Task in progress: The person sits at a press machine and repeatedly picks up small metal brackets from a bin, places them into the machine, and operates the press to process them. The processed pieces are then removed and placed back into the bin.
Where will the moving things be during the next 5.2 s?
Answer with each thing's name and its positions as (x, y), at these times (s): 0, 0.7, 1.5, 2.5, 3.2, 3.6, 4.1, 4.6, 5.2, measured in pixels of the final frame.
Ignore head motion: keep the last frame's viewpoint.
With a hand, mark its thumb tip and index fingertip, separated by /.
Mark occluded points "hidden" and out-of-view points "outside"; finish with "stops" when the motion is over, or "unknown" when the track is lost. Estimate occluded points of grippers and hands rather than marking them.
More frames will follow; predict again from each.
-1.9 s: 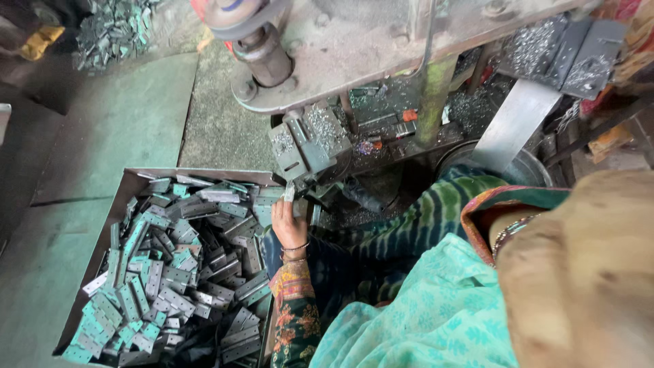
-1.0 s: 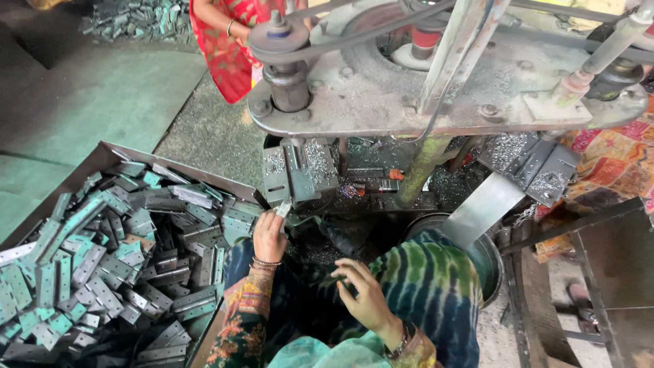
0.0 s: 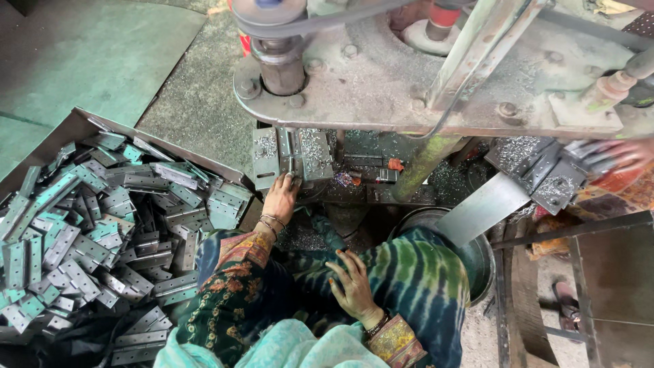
press lever with cloth-wrapped grip: (331, 237) (331, 237) (309, 216) (317, 214) hidden hidden (312, 217) stops
left hand: (291, 195)/(298, 179) (292, 198)/(298, 186) (290, 194)/(297, 184) (294, 190)/(299, 176) (323, 212)/(327, 187) (315, 200)/(316, 177) (298, 187)/(293, 185) (301, 182)/(293, 181) (299, 180)/(295, 180)
right hand: (330, 281)/(328, 264) (313, 256)/(312, 233) (313, 241)/(320, 209) (312, 224)/(322, 200) (318, 219)/(323, 213) (314, 212)/(319, 192) (321, 240)/(333, 212) (318, 240)/(334, 224) (323, 245)/(337, 230)

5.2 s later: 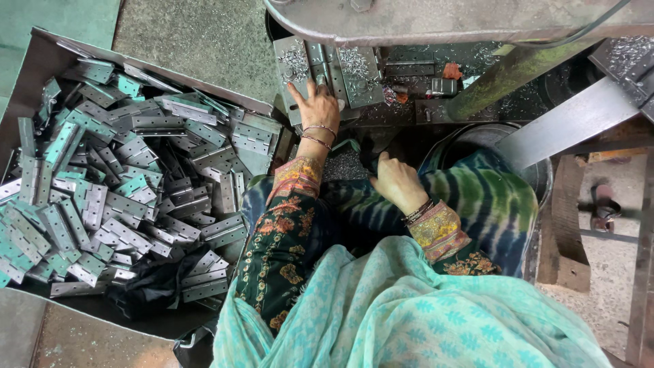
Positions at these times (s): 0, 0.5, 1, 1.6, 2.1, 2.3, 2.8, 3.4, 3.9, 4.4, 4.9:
steel hinge with holes: (327, 78) (323, 66) (325, 64) (323, 64) (320, 52) (323, 61) (319, 52) (330, 100) (327, 107) (351, 102) (336, 96)
left hand: (334, 103)/(327, 103) (340, 100)/(327, 95) (329, 96)/(324, 91) (323, 90)/(320, 81) (326, 93)/(322, 87) (328, 88)/(322, 76) (325, 77)/(319, 65) (332, 126)/(327, 119) (325, 111)/(319, 105) (317, 111)/(306, 98) (335, 116)/(328, 103)
right hand: (373, 181)/(387, 162) (374, 187)/(388, 164) (376, 189)/(389, 166) (376, 185)/(388, 165) (374, 182)/(385, 157) (374, 180)/(387, 155) (376, 183)/(385, 157) (372, 177)/(384, 156) (368, 151)/(385, 140) (378, 107)/(381, 97) (351, 135)/(345, 124)

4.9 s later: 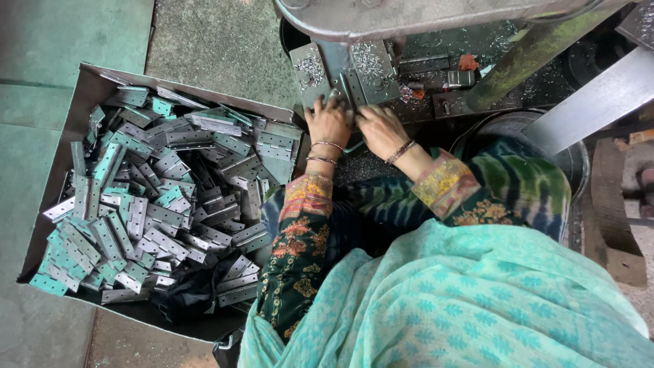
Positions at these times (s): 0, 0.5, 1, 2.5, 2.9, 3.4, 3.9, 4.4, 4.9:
steel hinge with holes: (348, 92) (346, 86) (338, 69) (331, 55) stops
steel hinge with holes: hidden hidden hidden hidden hidden (251, 190) (243, 152) (347, 93) (348, 89)
press lever with cloth-wrapped grip: (394, 165) (398, 175) (396, 168) (388, 153) (386, 155) (386, 153) stops
left hand: (349, 112)/(341, 100) (351, 111)/(344, 108) (341, 97)/(337, 88) (340, 90)/(332, 77) (271, 144)/(261, 134) (265, 196)/(248, 189) (253, 158)/(225, 145) (336, 113)/(338, 92) (355, 115)/(352, 103)
right hand: (366, 129)/(359, 118) (399, 189)/(405, 158) (401, 187)/(405, 154) (396, 176)/(402, 144) (389, 173)/(394, 143) (389, 172)/(394, 142) (392, 172)/(397, 141) stops

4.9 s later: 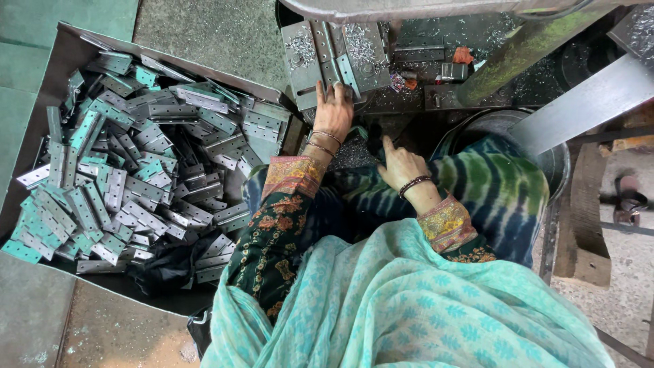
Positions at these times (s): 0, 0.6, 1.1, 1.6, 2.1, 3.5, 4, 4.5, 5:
steel hinge with holes: (339, 78) (335, 77) (333, 62) (335, 62) (333, 60) (334, 62) (341, 85) (363, 96) (341, 87)
press lever with cloth-wrapped grip: (375, 143) (383, 175) (384, 170) (383, 162) (379, 157) (383, 147) (382, 143) (382, 151) (382, 151)
left hand: (344, 104)/(342, 93) (342, 100)/(342, 90) (340, 89)/(333, 78) (342, 89)/(335, 81) (329, 87)/(329, 73) (342, 96)/(334, 84) (339, 106)/(335, 94) (341, 99)/(336, 98) (319, 93)/(312, 75)
right hand: (379, 168)/(388, 135) (381, 181)/(390, 153) (383, 183)/(393, 154) (383, 181)/(394, 154) (384, 182)/(395, 156) (386, 170)/(398, 145) (384, 169)/(397, 146) (379, 124)/(390, 102) (358, 113)/(350, 95)

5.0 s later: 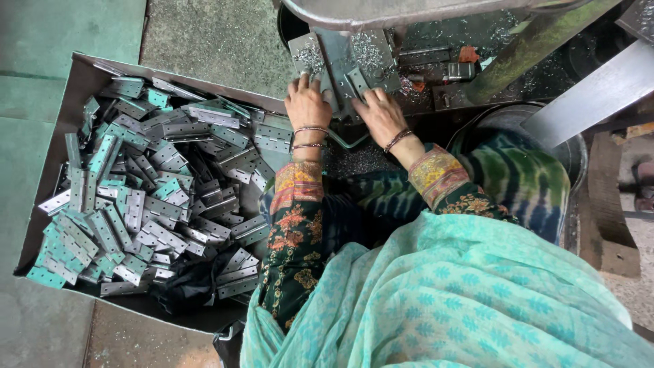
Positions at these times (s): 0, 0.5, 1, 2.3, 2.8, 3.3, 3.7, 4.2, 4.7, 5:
steel hinge with holes: (348, 88) (351, 84) (346, 78) (342, 55) (343, 54) (338, 48) (325, 46) stops
press lever with cloth-wrapped grip: (393, 148) (393, 147) (402, 165) (397, 154) (399, 155) (399, 164) (391, 148) (387, 148) stops
left hand: (327, 95)/(319, 78) (360, 106)/(348, 99) (355, 99)/(346, 94) (349, 80)/(340, 73) (350, 90)/(342, 76) (350, 81)/(339, 69) (303, 102)/(298, 88) (256, 189)/(249, 185) (267, 177)/(248, 172) (268, 175)/(244, 180)
right hand: (367, 112)/(358, 95) (394, 164)/(397, 132) (402, 182)/(413, 151) (402, 179)/(412, 151) (404, 179)/(414, 150) (399, 179)/(409, 152) (394, 166)/(403, 137) (389, 166)/(397, 136) stops

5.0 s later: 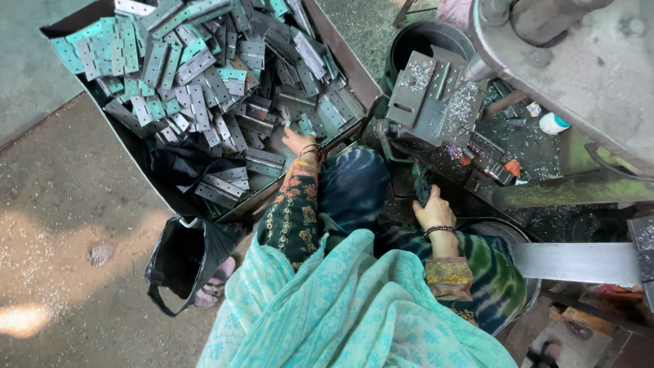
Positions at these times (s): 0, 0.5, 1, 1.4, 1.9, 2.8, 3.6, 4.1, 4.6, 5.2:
steel hinge with holes: (301, 127) (300, 130) (341, 99) (425, 112) (428, 107) (431, 107) (440, 94) stops
press lever with cloth-wrapped grip: (422, 187) (420, 189) (418, 183) (420, 185) (422, 183) (416, 190) (415, 203) (423, 190) (418, 202) (414, 205)
left hand: (308, 137)/(286, 125) (305, 130)/(283, 129) (351, 116)/(330, 96) (420, 152)/(423, 137) (417, 131)/(425, 125) (423, 124)/(424, 112) (423, 120)/(426, 110) (425, 114)/(433, 99) (429, 116)/(429, 101) (426, 120)/(422, 112)
right hand: (414, 203)/(435, 186) (412, 204)/(433, 188) (410, 199)/(432, 184) (413, 201)/(434, 182) (413, 201)/(433, 187) (408, 210)/(430, 195) (407, 215)/(428, 197) (411, 216)/(434, 198) (409, 219)/(430, 202) (403, 217)/(424, 203)

